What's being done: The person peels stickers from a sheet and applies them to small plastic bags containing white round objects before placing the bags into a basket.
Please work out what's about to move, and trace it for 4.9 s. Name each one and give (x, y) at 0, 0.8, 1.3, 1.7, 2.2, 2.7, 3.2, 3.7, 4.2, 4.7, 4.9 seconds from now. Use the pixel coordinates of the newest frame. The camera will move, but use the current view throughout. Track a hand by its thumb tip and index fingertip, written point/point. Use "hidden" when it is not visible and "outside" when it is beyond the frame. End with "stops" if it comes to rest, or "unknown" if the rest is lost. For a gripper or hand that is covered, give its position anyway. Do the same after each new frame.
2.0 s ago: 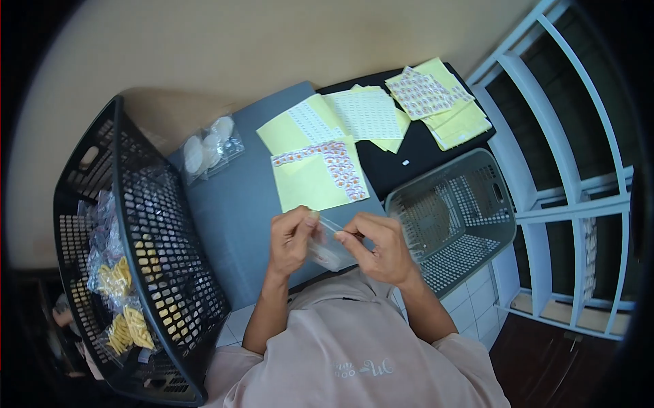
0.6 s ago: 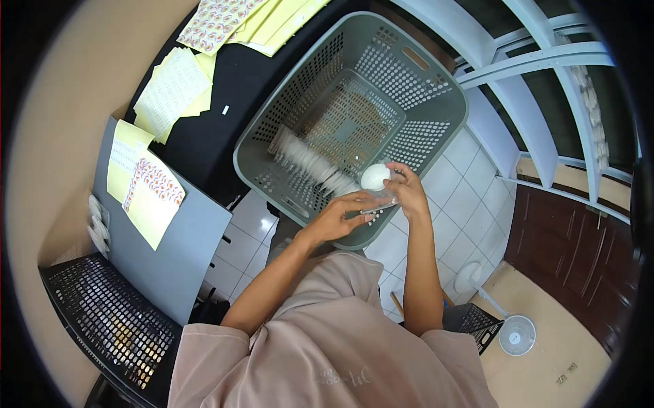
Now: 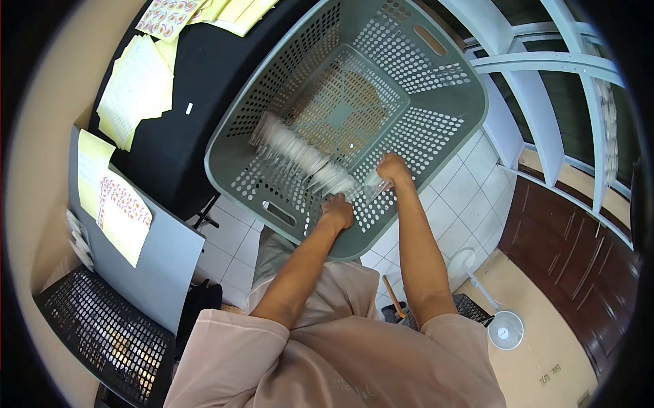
clear zip bag with white round pads: (375, 184) (342, 186) (344, 188) (347, 184) (347, 184) hidden hidden hidden hidden hidden hidden
clear zip bag with white round pads: (83, 252) (83, 252) (83, 252) (83, 252) (83, 252) (80, 250) (75, 267) (95, 293) (94, 301) (106, 296) (114, 289)
left hand: (345, 218)/(344, 210) (337, 209)/(336, 197) (346, 208)/(344, 200) (293, 236)/(296, 219) (145, 280)/(146, 259) (78, 260)/(75, 264) (89, 298)/(80, 305) (94, 331)/(88, 315) (87, 332)/(85, 320) (96, 325)/(95, 314) (103, 313)/(101, 303)
right hand: (384, 168)/(381, 165) (353, 175)/(357, 171) (342, 166)/(352, 172) (343, 164)/(350, 161) (340, 168)/(349, 165) (358, 152)/(370, 150) (93, 218)/(101, 202) (71, 307)/(70, 297) (77, 319)/(73, 310) (89, 307)/(84, 297) (90, 300)/(88, 292)

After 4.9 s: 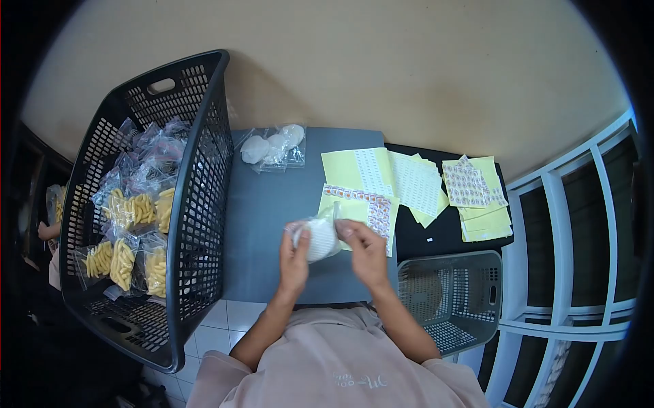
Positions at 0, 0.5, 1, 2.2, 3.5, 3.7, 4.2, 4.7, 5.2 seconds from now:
clear zip bag with white round pads: (319, 237) (340, 263) (331, 290) (342, 284) (338, 282) (333, 282) (327, 277) (337, 247) (331, 218)
yellow sheet of round red stickers: (359, 215) (359, 215) (359, 215) (376, 227) (356, 230) stops
small round red sticker: hidden hidden hidden hidden hidden (378, 240) (379, 244) (365, 223) (375, 229)
left hand: (304, 230)/(307, 224) (335, 235)/(337, 224) (337, 266)/(336, 271) (352, 245)/(356, 248) (340, 242)/(345, 243) (337, 238)/(345, 237) (327, 234)/(336, 235) (309, 209)/(318, 219) (320, 213)/(332, 213)
right hand: (350, 226)/(344, 217) (361, 247)/(356, 247) (342, 273)/(344, 275) (395, 245)/(404, 236) (383, 239)/(385, 240) (383, 237)/(385, 240) (379, 240)/(381, 243) (350, 264)/(368, 229) (380, 234)/(384, 230)

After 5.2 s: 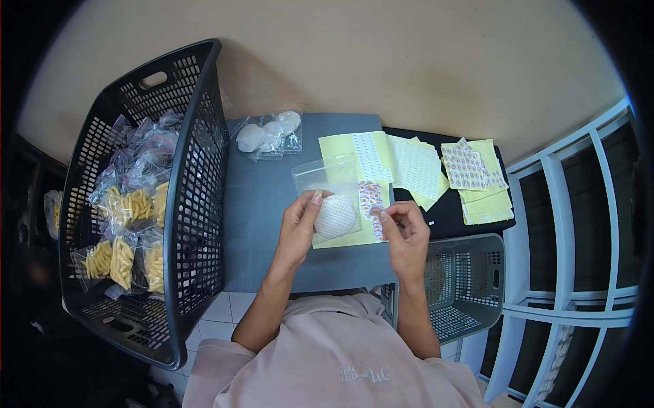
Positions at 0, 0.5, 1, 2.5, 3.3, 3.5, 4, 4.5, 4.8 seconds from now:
clear zip bag with white round pads: (331, 202) (342, 206) (346, 206) (342, 212) (348, 211) (347, 213) (350, 218) (351, 223) (344, 236)
small round red sticker: (376, 211) (345, 222) (349, 220) (347, 221) (349, 220) (348, 221) (350, 225) (351, 233) (345, 245)
left hand: (319, 197)/(332, 197) (332, 202)/(344, 202) (336, 204)/(347, 202) (333, 206)/(343, 205) (336, 201)/(347, 201) (334, 203)/(346, 204) (337, 209)/(347, 210) (352, 237)/(351, 212) (330, 209)/(333, 207)
right hand: (381, 217)/(386, 212) (351, 221)/(357, 221) (353, 219)/(362, 220) (351, 221)/(358, 222) (345, 219)/(355, 206) (340, 224)/(353, 207) (348, 224)/(356, 212) (356, 223)/(358, 214) (348, 242)/(350, 229)

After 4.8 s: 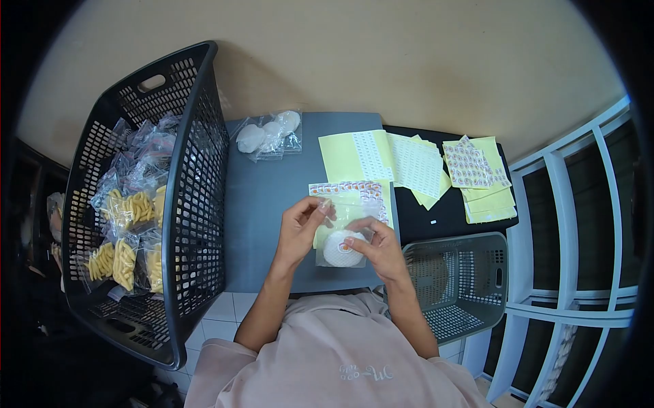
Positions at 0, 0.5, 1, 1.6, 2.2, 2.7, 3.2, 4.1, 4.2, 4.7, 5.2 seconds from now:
clear zip bag with white round pads: (342, 237) (345, 273) (377, 291) (447, 309) (444, 282) (440, 267) (421, 256) (394, 265) (394, 266) (395, 266) (398, 260)
left hand: (328, 210)/(332, 208) (349, 254)/(349, 255) (386, 262)/(381, 272) (450, 326)/(452, 324) (417, 267)/(411, 255) (413, 272)/(405, 261) (413, 277)/(404, 266) (434, 282)/(432, 276) (439, 284)/(438, 279) (439, 301)/(443, 293) (318, 220)/(313, 209)
right hand: (347, 243)/(349, 230) (358, 261)/(357, 259) (398, 278)/(403, 290) (461, 311)/(448, 303) (450, 283)/(447, 278) (446, 264)/(443, 264) (428, 253)/(426, 251) (410, 256)/(408, 256) (410, 252)/(408, 252) (414, 261)/(409, 261) (433, 273)/(429, 272)

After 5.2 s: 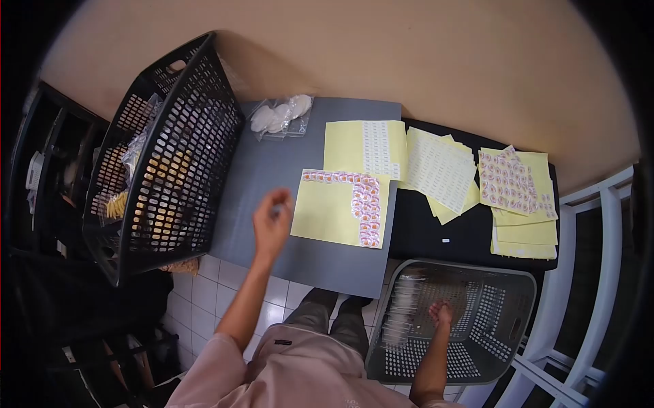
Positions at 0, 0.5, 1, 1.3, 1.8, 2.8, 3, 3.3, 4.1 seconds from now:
clear zip bag with white round pads: (263, 118) (261, 120) (323, 187) (314, 198) (309, 192) (303, 213) (307, 213) (308, 225) (292, 227)
left hand: (289, 204)/(286, 192) (255, 136)/(254, 123) (270, 226)/(280, 221) (241, 220)/(243, 188) (254, 199)/(274, 187) (257, 192)/(284, 191) (258, 190)/(279, 191) (279, 206)/(291, 217) (273, 200)/(282, 206)
right hand: (443, 301)/(439, 299) (444, 312)/(438, 317) (332, 197)/(323, 186) (315, 173)/(311, 164) (296, 175)/(292, 166) (286, 207)/(290, 194) (297, 202)/(299, 191) (294, 203)/(293, 199) (352, 215)/(358, 209)

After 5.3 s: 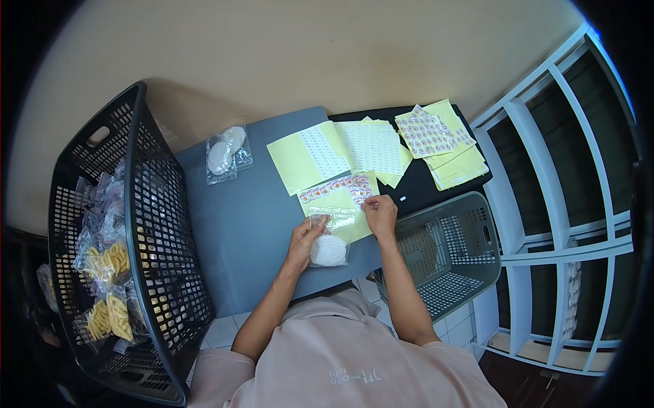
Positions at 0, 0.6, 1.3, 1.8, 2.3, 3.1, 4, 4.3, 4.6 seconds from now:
clear zip bag with white round pads: (328, 241) (328, 241) (306, 242) (301, 241) (289, 237) (262, 213) (287, 226) (286, 224) (290, 220)
yellow sheet of round red stickers: (339, 209) (338, 210) (319, 216) (315, 221) (308, 225) stops
small round red sticker: hidden hidden (347, 209) (343, 213) (344, 213) (321, 201) (293, 239) (290, 235) (295, 231)
left hand: (322, 221)/(330, 230) (322, 222)/(328, 234) (295, 222)/(304, 219) (288, 222)/(298, 220) (276, 219)/(289, 225) (240, 195)/(253, 198) (271, 201)/(287, 208) (265, 200)/(282, 207) (266, 200)/(283, 203)
right hand: (363, 206)/(367, 202) (361, 204)/(366, 199) (352, 213)/(350, 211) (349, 217)/(349, 217) (348, 219)/(351, 213) (305, 235)/(326, 203) (300, 233)/(303, 229) (300, 229)/(305, 213) (293, 227)/(312, 198)

